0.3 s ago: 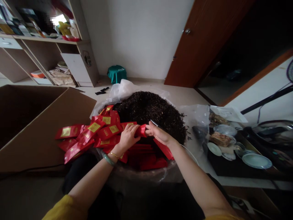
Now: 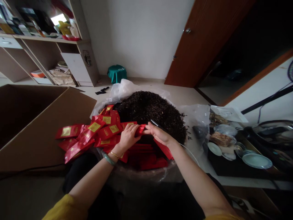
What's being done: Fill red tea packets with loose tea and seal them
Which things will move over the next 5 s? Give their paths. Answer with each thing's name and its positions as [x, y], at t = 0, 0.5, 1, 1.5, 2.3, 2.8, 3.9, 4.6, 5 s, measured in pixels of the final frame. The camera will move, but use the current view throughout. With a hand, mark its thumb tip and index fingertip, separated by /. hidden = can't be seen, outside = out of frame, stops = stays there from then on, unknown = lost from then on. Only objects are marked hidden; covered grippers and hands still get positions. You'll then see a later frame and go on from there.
left hand: [139, 134]/[140, 126] [139, 133]/[139, 125] [141, 135]/[139, 127] [140, 135]/[139, 126] [140, 135]/[138, 125] [143, 137]/[142, 127] [138, 132]/[141, 130] [136, 130]/[139, 130] [135, 131]/[138, 132]
right hand: [148, 122]/[138, 131] [146, 141]/[142, 134] [150, 149]/[141, 139] [148, 142]/[141, 139] [150, 128]/[149, 124] [147, 125]/[149, 121] [145, 128]/[138, 122] [146, 144]/[142, 137] [144, 144]/[141, 140]

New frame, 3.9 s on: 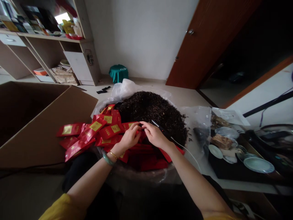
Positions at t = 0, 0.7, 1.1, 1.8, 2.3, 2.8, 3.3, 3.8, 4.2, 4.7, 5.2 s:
left hand: [139, 132]/[142, 130] [137, 130]/[140, 130] [136, 131]/[139, 132] [138, 135]/[141, 135] [138, 135]/[142, 134] [140, 135]/[142, 133] [141, 134]/[143, 134] [141, 135]/[140, 135] [143, 133]/[140, 130] [140, 128]/[141, 128] [141, 128]/[138, 134]
right hand: [146, 129]/[139, 122] [147, 145]/[143, 137] [145, 144]/[141, 140] [145, 130]/[143, 126] [145, 131]/[141, 126] [144, 135]/[136, 127] [147, 134]/[144, 134] [145, 134]/[145, 135] [144, 131]/[140, 127] [143, 129]/[143, 129] [142, 128]/[143, 129]

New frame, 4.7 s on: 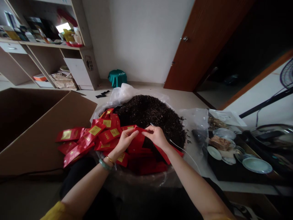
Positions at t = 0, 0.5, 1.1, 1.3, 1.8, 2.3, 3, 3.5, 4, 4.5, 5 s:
red tea packet: [137, 140] [137, 140] [139, 137] [140, 136] [141, 138] [141, 138] [139, 141] [138, 144] [137, 142] [138, 147] [137, 147]
black handheld heat sealer: [160, 130] [160, 130] [160, 130] [160, 130] [160, 130] [160, 130] [160, 130] [160, 130] [159, 131] [146, 133] [145, 133]
left hand: [139, 131]/[140, 131] [139, 132]/[137, 137] [145, 147]/[143, 143] [145, 149]/[143, 144] [145, 149]/[142, 145] [146, 147]/[142, 143] [143, 137]/[143, 136] [145, 140]/[143, 137] [143, 136]/[143, 134] [145, 141]/[145, 140] [146, 142]/[145, 141]
right hand: [141, 132]/[142, 132] [141, 132]/[141, 133] [143, 130]/[144, 132] [144, 129]/[144, 129] [142, 138]/[142, 138] [143, 137]/[148, 140] [142, 133]/[143, 134] [141, 132]/[140, 132] [156, 134]/[156, 127] [147, 140]/[144, 130] [146, 137]/[143, 133]

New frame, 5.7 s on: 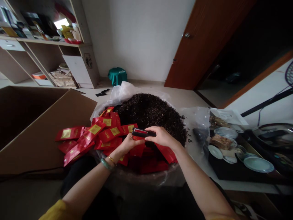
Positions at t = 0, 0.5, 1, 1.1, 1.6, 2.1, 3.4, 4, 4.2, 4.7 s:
red tea packet: [137, 145] [137, 146] [137, 144] [137, 142] [139, 144] [144, 148] [116, 113] stops
black handheld heat sealer: [145, 133] [145, 132] [147, 131] [152, 126] [161, 127] stops
left hand: [146, 141]/[144, 140] [146, 142]/[144, 141] [144, 135]/[143, 134] [142, 133]/[141, 133] [139, 131]/[137, 137] [143, 135]/[140, 136] [142, 135]/[141, 132] stops
right hand: [146, 138]/[143, 132] [146, 137]/[144, 132] [148, 135]/[146, 128] [152, 131]/[151, 124] [141, 131]/[141, 130] [142, 133]/[141, 133] [147, 138]/[144, 141] [149, 129]/[146, 125] [148, 130]/[149, 123] [150, 127]/[149, 128]

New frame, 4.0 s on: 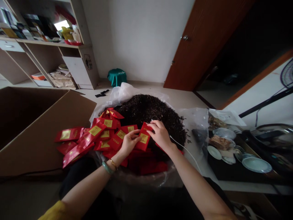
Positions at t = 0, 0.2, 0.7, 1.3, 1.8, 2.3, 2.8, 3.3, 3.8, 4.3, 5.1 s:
red tea packet: [144, 137] [144, 136] [144, 138] [148, 136] [144, 133] [144, 132] [142, 135] [144, 136] [142, 136] [137, 133] [138, 133]
red tea packet: [144, 136] [144, 136] [143, 137] [140, 129] [121, 109] stops
left hand: [142, 137]/[140, 131] [141, 137]/[141, 131] [141, 137]/[141, 131] [139, 133]/[136, 123] [140, 134]/[139, 133] [136, 132]/[137, 131] [133, 129]/[135, 131] [139, 140]/[143, 130] [141, 140]/[141, 132] [137, 137]/[136, 129] [138, 138]/[136, 129]
right hand: [148, 130]/[146, 126] [147, 130]/[148, 124] [150, 128]/[149, 129] [154, 126]/[153, 126] [149, 128]/[153, 131] [146, 135]/[145, 133] [146, 132]/[140, 132] [145, 130]/[137, 133] [148, 126]/[143, 140] [147, 147]/[138, 136] [146, 146]/[140, 143]

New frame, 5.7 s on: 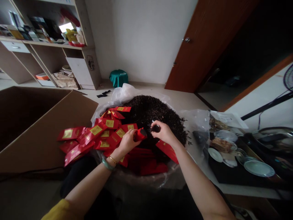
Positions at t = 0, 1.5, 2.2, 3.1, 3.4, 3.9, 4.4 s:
right hand: [152, 132]/[151, 129] [156, 155]/[147, 147] [152, 127]/[152, 125] [145, 133]/[140, 130] [144, 134]/[141, 131] [142, 133]/[140, 132] [139, 139]/[141, 138]

